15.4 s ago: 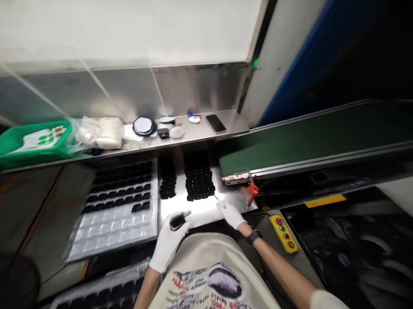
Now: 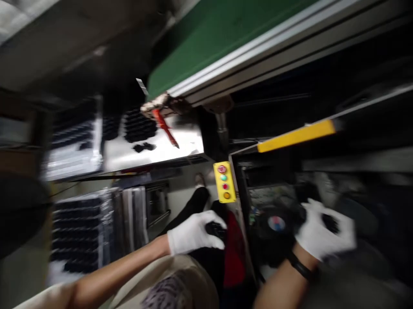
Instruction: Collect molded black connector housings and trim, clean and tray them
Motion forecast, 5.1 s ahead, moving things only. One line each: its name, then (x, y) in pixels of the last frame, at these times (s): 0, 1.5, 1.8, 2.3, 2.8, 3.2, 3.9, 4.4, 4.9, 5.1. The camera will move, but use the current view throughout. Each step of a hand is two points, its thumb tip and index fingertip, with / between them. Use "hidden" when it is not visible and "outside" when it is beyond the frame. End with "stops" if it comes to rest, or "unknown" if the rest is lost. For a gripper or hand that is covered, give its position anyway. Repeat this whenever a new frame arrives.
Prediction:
black connector housing: (139, 148) (139, 148) (139, 148) (139, 148) (139, 148) (139, 148) (128, 151) (196, 187) (205, 219) (210, 210)
black connector housing: (150, 146) (150, 146) (150, 146) (150, 146) (150, 146) (149, 148) (151, 164) (340, 264) hidden hidden
black connector housing: (216, 230) (201, 216) (147, 177) (121, 158) (122, 144) (119, 141) stops
black connector housing: hidden (237, 205) (171, 169) (114, 149) (114, 144) (115, 144) (111, 144) stops
left hand: (229, 253)/(226, 232) (209, 226)/(208, 215) (151, 179)/(150, 174) (123, 156)/(122, 155) (121, 147)/(121, 145) (114, 143)/(114, 142) (132, 153)/(129, 151) (191, 199)/(202, 187) (210, 240)/(218, 219) (216, 229)/(221, 204)

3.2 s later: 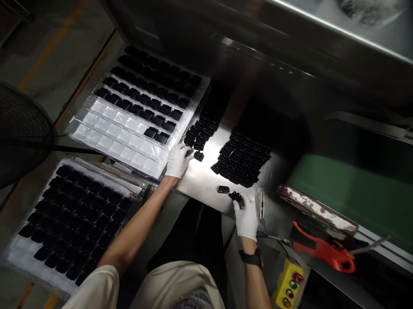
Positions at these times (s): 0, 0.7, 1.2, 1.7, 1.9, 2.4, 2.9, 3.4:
black connector housing: (223, 189) (226, 202) outside outside outside outside outside hidden
black connector housing: (236, 197) (268, 265) outside hidden hidden hidden hidden hidden
left hand: (193, 155)/(192, 151) (230, 208)/(229, 206) outside outside outside outside outside outside
right hand: (236, 201)/(239, 194) (265, 265)/(267, 258) outside outside outside outside outside outside

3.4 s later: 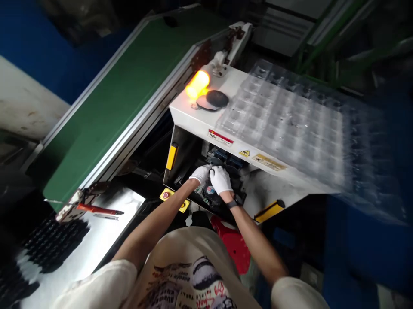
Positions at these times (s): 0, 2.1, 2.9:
right hand: (212, 172)/(213, 172) (175, 209)/(176, 207) (104, 245)/(118, 248)

